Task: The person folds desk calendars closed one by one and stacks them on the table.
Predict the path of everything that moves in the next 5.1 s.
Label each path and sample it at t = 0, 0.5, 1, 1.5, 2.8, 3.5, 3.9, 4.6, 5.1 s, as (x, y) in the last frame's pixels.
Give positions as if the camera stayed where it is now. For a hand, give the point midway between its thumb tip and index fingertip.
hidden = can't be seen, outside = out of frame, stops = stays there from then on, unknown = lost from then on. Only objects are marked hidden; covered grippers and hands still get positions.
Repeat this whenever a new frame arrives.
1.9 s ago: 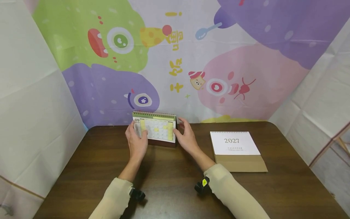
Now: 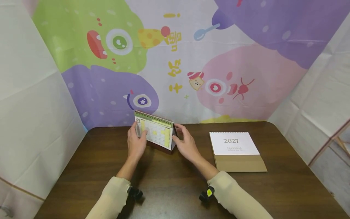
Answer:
left hand: (141, 124) (142, 125) (143, 124) (146, 124) (150, 125) (145, 116) (147, 112) stops
right hand: (172, 129) (172, 129) (172, 130) (171, 134) (170, 138) (175, 140) (175, 143) stops

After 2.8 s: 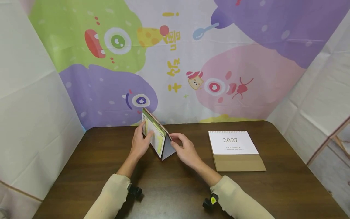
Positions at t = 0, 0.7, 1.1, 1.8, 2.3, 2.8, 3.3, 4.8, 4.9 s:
left hand: (149, 124) (144, 115) (146, 112) (149, 112) stops
right hand: (169, 138) (174, 139) (174, 143) (172, 144) (172, 144) (175, 141) (174, 140) (168, 133) (167, 133)

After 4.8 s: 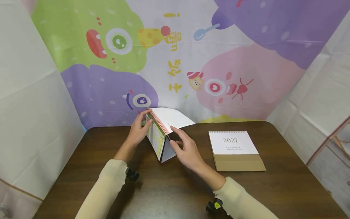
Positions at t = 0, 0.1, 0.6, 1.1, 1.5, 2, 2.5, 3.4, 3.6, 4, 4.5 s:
left hand: (151, 114) (151, 114) (151, 114) (141, 107) (132, 99) (123, 100) (123, 111) (139, 125) (139, 125) (142, 120) (144, 112)
right hand: (169, 133) (167, 133) (163, 134) (160, 136) (161, 138) (161, 140) (162, 141) (163, 147) (163, 146) (167, 142) (175, 142)

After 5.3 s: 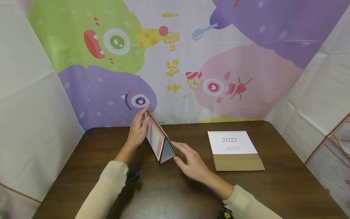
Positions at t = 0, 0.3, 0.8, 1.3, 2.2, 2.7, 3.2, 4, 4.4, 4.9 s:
left hand: (148, 112) (150, 113) (150, 114) (150, 114) (150, 114) (150, 115) (150, 115) (150, 115) (149, 115) (136, 106)
right hand: (171, 148) (170, 148) (171, 148) (171, 147) (173, 146) (172, 143) (171, 139) (165, 136) (162, 137) (159, 141)

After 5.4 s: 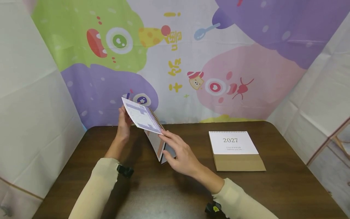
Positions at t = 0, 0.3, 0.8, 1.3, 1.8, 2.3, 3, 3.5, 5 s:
left hand: (126, 103) (124, 105) (123, 114) (130, 119) (137, 122) (142, 123) (144, 117) (146, 114) unknown
right hand: (160, 141) (160, 143) (161, 145) (161, 147) (161, 151) (163, 150) (172, 146) (175, 146) (172, 149)

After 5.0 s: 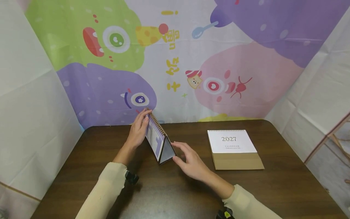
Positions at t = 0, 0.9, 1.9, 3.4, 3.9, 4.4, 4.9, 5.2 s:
right hand: (170, 148) (173, 146) (170, 137) (158, 142) (158, 144) (158, 145) (159, 147) (159, 150)

